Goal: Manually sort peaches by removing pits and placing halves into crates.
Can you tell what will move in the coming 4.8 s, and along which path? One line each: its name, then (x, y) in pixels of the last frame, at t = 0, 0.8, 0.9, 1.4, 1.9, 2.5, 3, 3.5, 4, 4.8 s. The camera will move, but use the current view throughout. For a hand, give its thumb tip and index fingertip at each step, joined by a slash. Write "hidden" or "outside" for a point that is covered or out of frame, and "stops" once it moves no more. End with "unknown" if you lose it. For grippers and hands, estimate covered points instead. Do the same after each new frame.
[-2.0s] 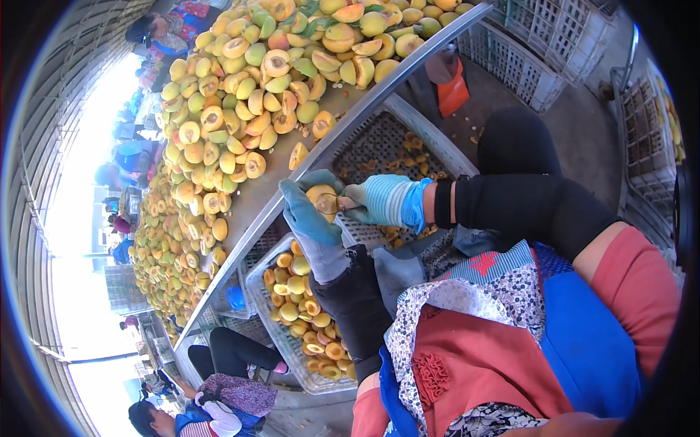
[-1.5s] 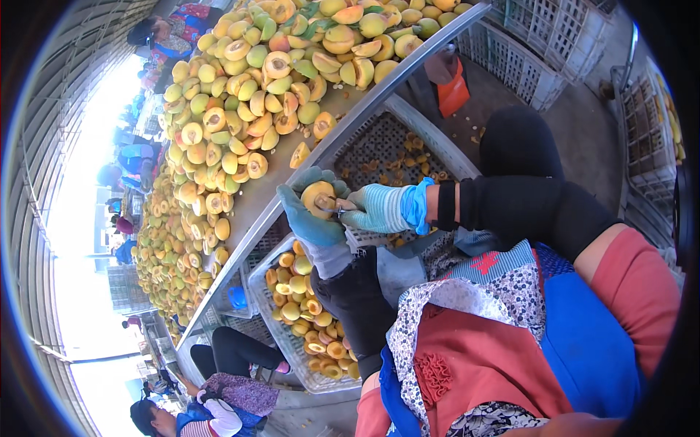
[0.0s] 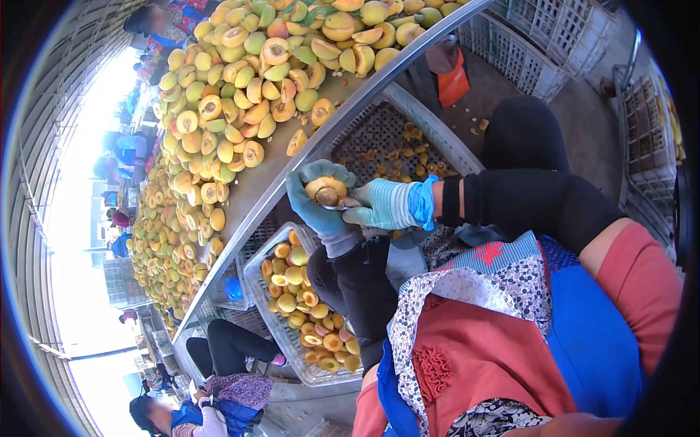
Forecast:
metal loop pitting knife: (346, 204) (354, 157) (368, 139) (329, 146) (326, 175) (330, 189) (336, 197) (331, 186) (342, 196) (338, 195)
yellow peach half: (296, 142) (296, 142) (296, 142) (288, 141) (300, 178) (308, 184) (316, 192) (308, 184) (322, 193) (322, 190)
left hand: (288, 178)/(319, 174) (237, 237)/(242, 239) (249, 184)/(247, 192) (287, 134)/(283, 122) (256, 189)/(280, 155) (253, 203)/(303, 165) (263, 195)/(306, 171) (270, 189)/(294, 157) (275, 192)/(317, 166) (276, 181)/(322, 168)
right hand: (341, 218)/(354, 222) (369, 166)/(375, 155) (372, 150)/(376, 139) (338, 161)/(349, 148) (333, 187)/(342, 172) (331, 198)/(346, 184) (334, 204)/(346, 201) (334, 199)/(344, 192) (341, 204)/(358, 201) (338, 204)/(364, 228)

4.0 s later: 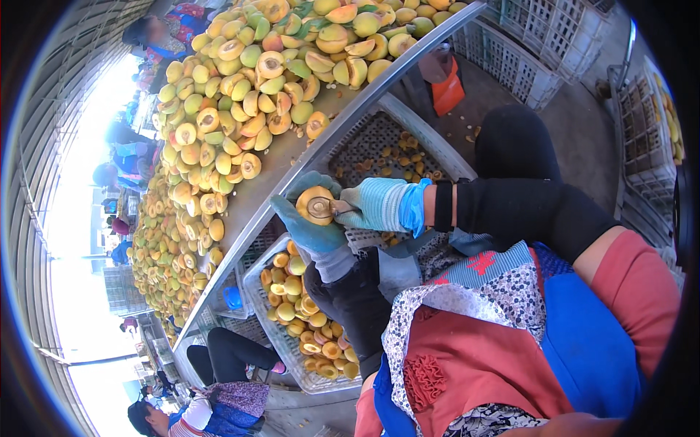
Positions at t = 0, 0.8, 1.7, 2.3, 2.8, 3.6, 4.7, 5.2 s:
metal loop pitting knife: (337, 208) (333, 207) (359, 229) (352, 151) (338, 140) (326, 189) (330, 208) (331, 214)
yellow peach half: (316, 205) (316, 203) (281, 238) hidden hidden hidden hidden hidden
yellow peach half: (317, 125) (317, 125) (317, 125) (317, 125) (290, 138) (303, 188) (314, 202) (317, 204)
left hand: (270, 205)/(312, 179) (272, 194)/(316, 181) (249, 222)/(267, 223) (255, 169)/(258, 172) (297, 128)/(287, 127) (266, 184)/(272, 160) (276, 189)/(295, 167) (276, 190)/(291, 170)
right hand: (336, 216)/(353, 212) (333, 216)/(358, 238) (367, 227)/(383, 226) (356, 162)/(369, 150) (340, 156)/(350, 143) (324, 204)/(334, 196) (328, 222)/(355, 242) (344, 231)/(367, 240)

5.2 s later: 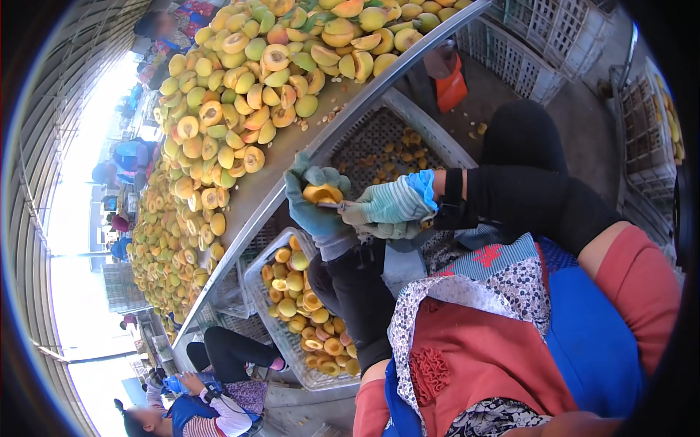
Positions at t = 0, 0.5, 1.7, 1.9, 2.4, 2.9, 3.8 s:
metal loop pitting knife: (337, 205) (346, 158) (327, 174) (328, 182) (336, 198) (339, 213) (354, 215)
yellow peach half: (254, 160) (254, 160) (305, 174) (308, 181) (315, 192) (325, 202) (330, 197)
left hand: (282, 181)/(297, 161) (239, 245)/(238, 245) (257, 186)/(287, 149) (262, 200)/(288, 157) (262, 198)/(299, 165) (285, 185)/(323, 179) (286, 194)/(309, 184)
right hand: (350, 223)/(373, 233) (367, 164)/(371, 151) (330, 188)/(338, 173) (333, 193)/(343, 181) (337, 210)/(345, 218) (342, 223)/(362, 240) (354, 232)/(372, 233)

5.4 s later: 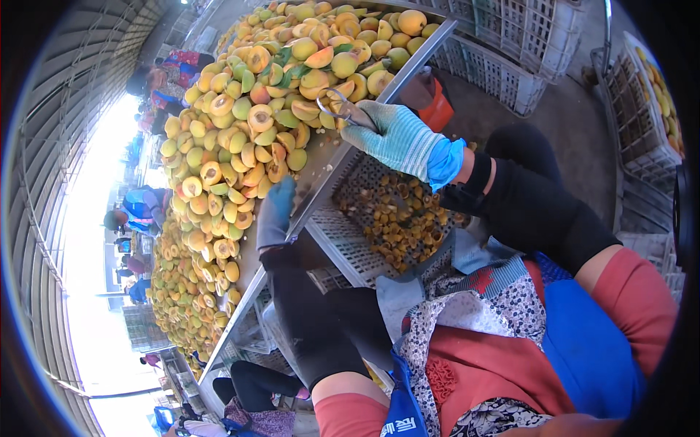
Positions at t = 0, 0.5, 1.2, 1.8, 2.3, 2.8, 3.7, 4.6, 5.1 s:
metal loop pitting knife: (349, 111) (368, 84) (340, 139) (322, 230) (330, 239) (329, 239) (337, 243) (338, 253) (363, 215)
yellow peach half: hidden hidden (303, 155) (306, 232) (310, 239) (309, 242) (322, 241) (325, 249) hidden
left hand: (291, 183)/(295, 185) (333, 137)/(322, 124) (298, 155)/(298, 143) (275, 240)/(284, 216) (282, 242)/(288, 216) (281, 248)/(280, 219) (294, 237)/(298, 214) (295, 236)/(304, 208) (274, 320)/(267, 312)
right hand: (345, 136)/(356, 132) (359, 109)/(373, 112) (342, 158)/(355, 144) (325, 244)/(334, 231) (329, 249)/(340, 239) (331, 251)/(338, 241) (337, 256)/(352, 258) (341, 263)/(365, 274) (374, 227)/(381, 213)

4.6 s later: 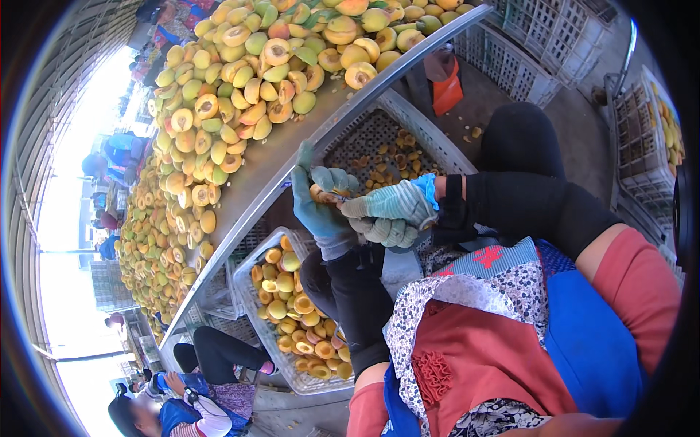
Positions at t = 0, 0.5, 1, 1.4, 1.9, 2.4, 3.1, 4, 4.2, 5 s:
metal loop pitting knife: (340, 201) (369, 169) (378, 160) (350, 126) (328, 185) (327, 203) (340, 196) (345, 197) stops
yellow peach half: (360, 75) (360, 75) (360, 74) (325, 121) (307, 183) (308, 195) (327, 191) (337, 191) stops
left hand: (294, 175)/(310, 145) (250, 276)/(243, 268) (362, 74)/(333, 65) (296, 112)/(306, 105) (269, 183)/(285, 157) (276, 183)/(300, 173) (301, 173)/(331, 168) (315, 169)/(338, 169) (319, 167)/(341, 169) (310, 172)/(329, 169)
right hand: (342, 213)/(368, 229) (380, 182)/(387, 171) (397, 171)/(394, 159) (357, 144)/(367, 135) (331, 198)/(341, 190) (328, 215)/(351, 235) (343, 206)/(372, 229) (347, 210)/(374, 227) (348, 209)/(376, 226) (351, 214)/(376, 230)

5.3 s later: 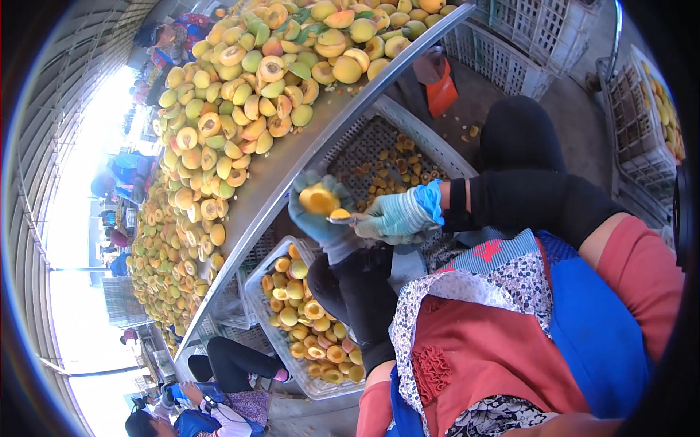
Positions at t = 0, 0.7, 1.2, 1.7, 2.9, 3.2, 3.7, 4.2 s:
metal loop pitting knife: (355, 219) (356, 159) (347, 160) (337, 149) (327, 198) (331, 203) (335, 210) (335, 210)
yellow peach half: hidden hidden (274, 141) (286, 138) (306, 197) (312, 198) (317, 203) (326, 205)
left hand: (290, 197)/(302, 188) (254, 140)/(257, 150) (277, 142)/(272, 146) (287, 135)/(276, 131) (276, 199)/(292, 176) (283, 199)/(301, 178) (282, 197)/(303, 179) (290, 186)/(324, 188)
right hand: (356, 229)/(377, 245) (367, 165)/(370, 157) (363, 172)/(367, 158) (346, 161)/(354, 151) (331, 209)/(341, 197) (329, 211)/(338, 215) (335, 220)/(341, 233) (338, 224)/(366, 238)

